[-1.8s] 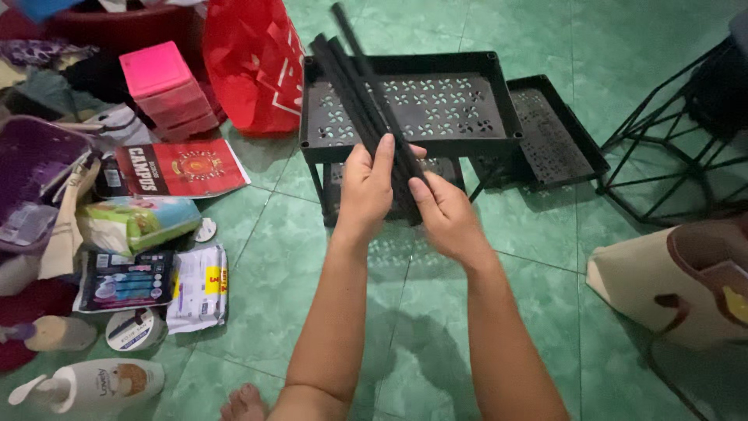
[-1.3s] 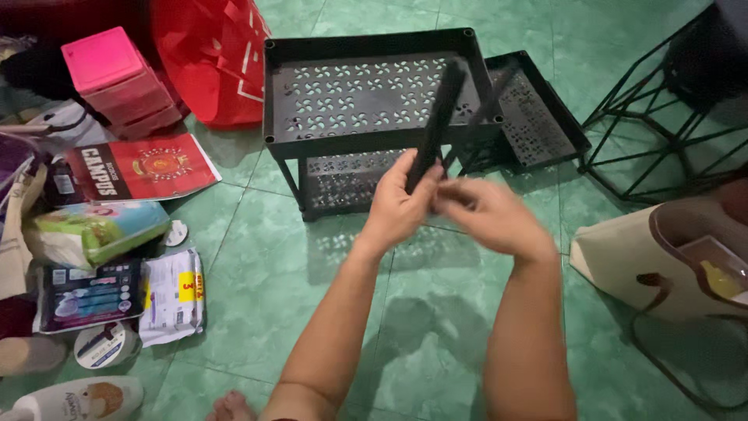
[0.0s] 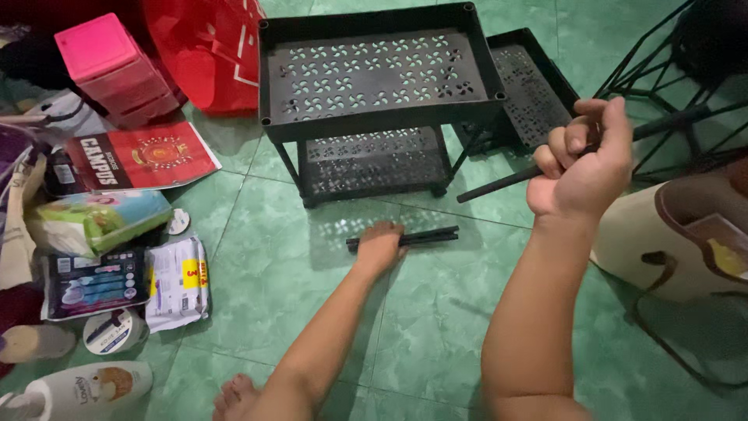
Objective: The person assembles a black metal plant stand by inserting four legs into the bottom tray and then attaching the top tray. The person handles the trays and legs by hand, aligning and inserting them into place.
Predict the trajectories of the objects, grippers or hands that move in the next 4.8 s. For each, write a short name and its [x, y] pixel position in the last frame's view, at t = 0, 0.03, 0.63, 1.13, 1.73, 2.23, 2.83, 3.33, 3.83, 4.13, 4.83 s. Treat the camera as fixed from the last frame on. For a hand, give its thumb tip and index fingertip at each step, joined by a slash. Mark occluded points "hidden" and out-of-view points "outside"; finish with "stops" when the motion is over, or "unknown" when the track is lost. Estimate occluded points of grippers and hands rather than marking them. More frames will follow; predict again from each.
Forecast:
black two-tier tray stand: [376, 103] [376, 103] [376, 103] [376, 103] [376, 103] [376, 103] [376, 103] [376, 103] [362, 103] [365, 102] [359, 104]
black rod leg: [584, 154] [584, 153] [632, 79] [602, 18] [565, 18] [554, 15] [543, 23] [541, 28] [526, 36] [537, 28] [521, 37]
black rod leg: [403, 242] [404, 242] [417, 262] [442, 297] [442, 297] [424, 301] [408, 263] [420, 270] stops
left hand: [405, 250]/[399, 236] [406, 249]/[399, 235] [424, 231]/[419, 207] [501, 114]/[503, 65] [443, 289]/[448, 280] [445, 306]/[448, 300] [428, 264]/[435, 254] [493, 127]/[446, 123] [458, 106]/[467, 112] [459, 105]/[469, 115] [459, 110]/[464, 107]
right hand: [624, 103]/[586, 114] [623, 103]/[585, 114] [715, 36]/[634, 55] outside outside/[569, 2] outside outside outside outside outside/[530, 14] outside

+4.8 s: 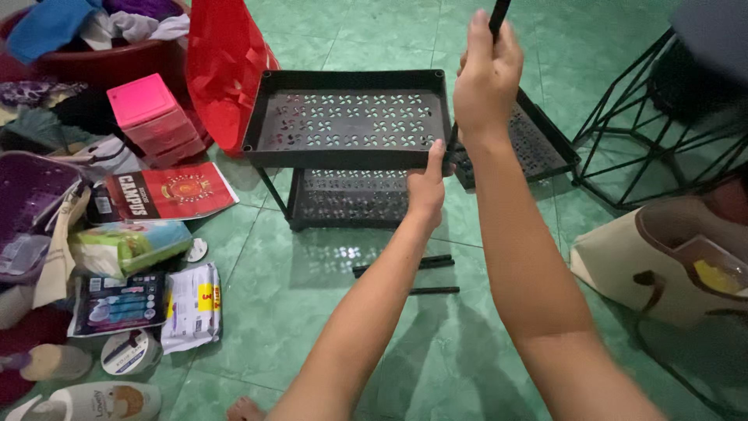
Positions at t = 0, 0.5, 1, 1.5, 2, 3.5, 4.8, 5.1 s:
black two-tier tray stand: [351, 140] [346, 141] [347, 143] [350, 144] [347, 142] [389, 132] [367, 147] [364, 153]
black rod leg: [475, 84] [467, 86] [468, 92] [470, 93] [476, 97] [412, 265] [371, 258] [370, 259]
left hand: [438, 144]/[443, 142] [440, 143]/[445, 144] [434, 144]/[441, 145] [436, 145]/[444, 149] [441, 149]/[441, 147] [381, 225]/[374, 206] [343, 201]/[363, 200] [343, 201]/[360, 200]
right hand: [483, 16]/[473, 47] [474, 8]/[469, 49] [474, 14]/[486, 53] [478, 15]/[482, 55] [491, 17]/[498, 57] [419, 274]/[407, 250] [380, 276]/[379, 267] [382, 281]/[383, 273]

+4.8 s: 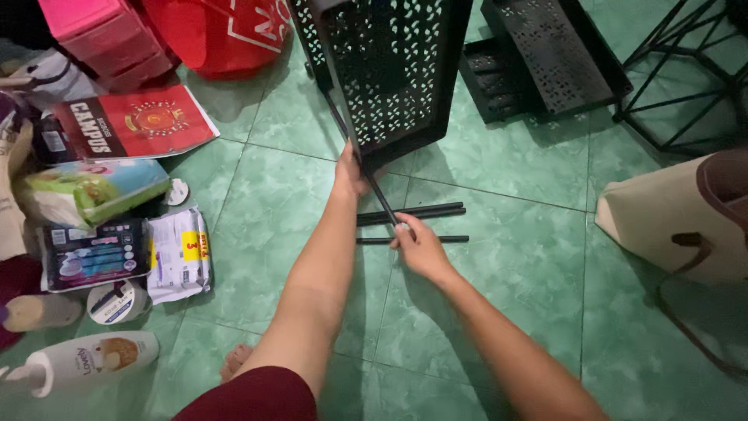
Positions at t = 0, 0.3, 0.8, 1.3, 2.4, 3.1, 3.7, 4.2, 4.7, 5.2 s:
black two-tier tray stand: [383, 68] [380, 75] [385, 78] [386, 76] [392, 84] [405, 84] [401, 82] [394, 76] [380, 78] [379, 82]
black rod leg: [387, 208] [386, 210] [380, 211] [386, 208] [380, 213] [376, 213] [372, 216] [363, 219] [344, 214] [345, 216]
black rod leg: [411, 240] [411, 240] [411, 240] [411, 240] [411, 240] [411, 240] [411, 240] [414, 247] [450, 211] [458, 203]
left hand: [352, 136]/[375, 136] [351, 136]/[371, 135] [351, 139]/[371, 140] [361, 143]/[376, 144] [361, 144]/[375, 144] [360, 145]/[377, 146] [348, 142]/[377, 145] [336, 145]/[370, 147] [343, 147]/[363, 148] [348, 151]/[364, 151]
right hand: [398, 230]/[395, 218] [400, 236]/[400, 225] [395, 231]/[384, 230] [398, 232]/[400, 223] [387, 224]/[387, 238] [379, 223]/[376, 245] [371, 228]/[364, 226] [416, 253]/[413, 239] [447, 219]/[447, 209] [459, 210]/[455, 207]

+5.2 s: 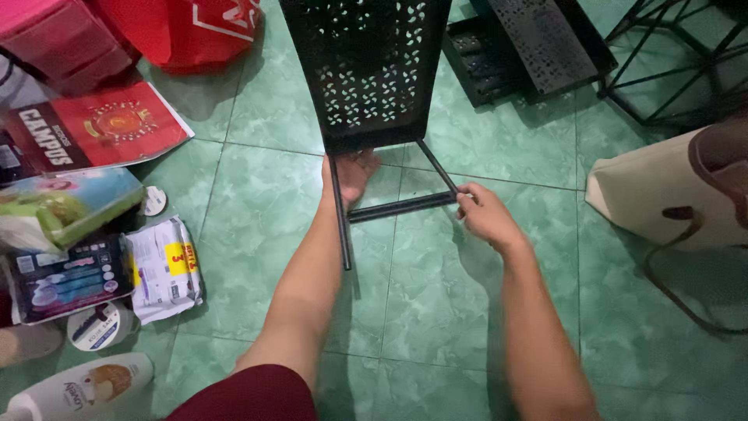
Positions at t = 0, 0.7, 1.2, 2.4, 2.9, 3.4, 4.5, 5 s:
black two-tier tray stand: [367, 66] [356, 62] [357, 63] [342, 70] [348, 73] [346, 73] [342, 74] [339, 75]
black rod leg: [340, 210] [321, 200] [324, 204] [319, 209] [326, 207] [328, 209] stops
black rod leg: [452, 187] [424, 192] [419, 195] [407, 203] [419, 197] stops
left hand: [338, 141]/[354, 141] [329, 138]/[348, 128] [356, 148]/[363, 139] [383, 136]/[391, 131] [399, 151]/[397, 143] [396, 142]/[402, 134] [389, 136]/[397, 134] [389, 136]/[398, 134]
right hand: [460, 196]/[455, 193] [428, 194]/[422, 185] [419, 201]/[417, 199] [405, 216]/[402, 221] [420, 209]/[418, 216] [426, 203]/[426, 203] [422, 203]/[412, 206] [421, 200]/[415, 217]

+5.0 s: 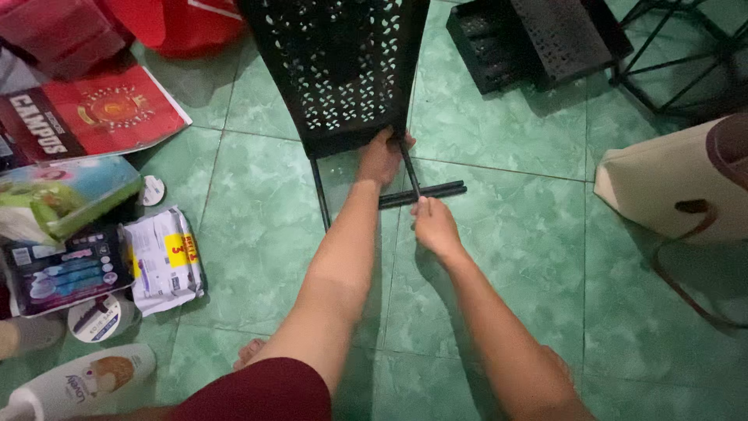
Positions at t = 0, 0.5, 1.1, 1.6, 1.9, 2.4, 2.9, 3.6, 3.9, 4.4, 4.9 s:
black two-tier tray stand: [339, 63] [339, 65] [342, 66] [344, 65] [343, 64] [348, 64] [341, 60] [352, 60] [353, 57] [338, 45] [337, 52]
black rod leg: [324, 208] [312, 210] [316, 209] [309, 208] [308, 206] [314, 206] [309, 208] [324, 205] [326, 203] [309, 201] [308, 201]
black rod leg: [417, 193] [406, 196] [408, 198] [404, 196] [403, 194] [409, 200] [407, 199] [417, 202] [418, 195] [404, 193] [398, 193]
black rod leg: [409, 192] [409, 192] [409, 192] [409, 192] [409, 192] [409, 192] [418, 198] [522, 205] [532, 149] [434, 173] [441, 174]
black rod leg: [410, 199] [410, 199] [410, 199] [410, 199] [410, 199] [410, 199] [410, 199] [410, 199] [410, 199] [410, 199] [425, 196]
left hand: [391, 128]/[400, 127] [386, 129]/[397, 130] [387, 128]/[398, 132] [389, 130]/[400, 133] [387, 128]/[399, 131] [388, 134]/[400, 132] [389, 132]/[401, 136] [407, 142]/[411, 147] [412, 149]/[406, 142] [399, 138]/[399, 141] [402, 147]/[403, 149]
right hand: [422, 196]/[416, 214] [410, 199]/[407, 221] [411, 196]/[399, 213] [407, 196]/[400, 217] [406, 196]/[404, 218] [422, 188]/[407, 205] [439, 218]/[438, 205] [532, 222]/[537, 211] [538, 172]/[533, 159] [431, 198]/[434, 186] [439, 202]/[443, 180]

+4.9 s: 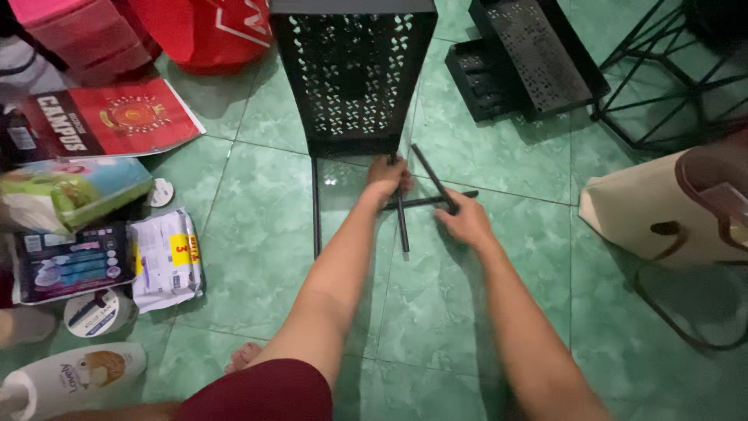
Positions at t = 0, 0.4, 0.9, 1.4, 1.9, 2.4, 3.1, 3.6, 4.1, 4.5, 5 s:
black rod leg: [439, 187] [441, 196] [459, 193] [471, 161] [428, 176] [431, 164] [459, 152] [415, 136] [423, 140] [412, 132] [478, 168]
black rod leg: [428, 201] [447, 218] [461, 216] stops
left hand: [403, 163]/[404, 165] [403, 165]/[406, 167] [409, 171]/[398, 167] [425, 140]/[416, 154] [454, 102]/[447, 134] [460, 99]/[457, 115] [512, 155]/[490, 179] [407, 69]/[420, 71] [458, 149]/[451, 158] [381, 70]/[382, 66] [421, 151]/[407, 155]
right hand: [438, 213]/[442, 194] [449, 223]/[450, 214] [466, 216]/[468, 208] [474, 169]/[462, 177] [411, 202]/[417, 227] [416, 207]/[420, 214] [439, 182]/[441, 171] [419, 192]/[419, 198] [442, 171]/[433, 194] [451, 187]/[444, 171] [466, 188]/[469, 190]

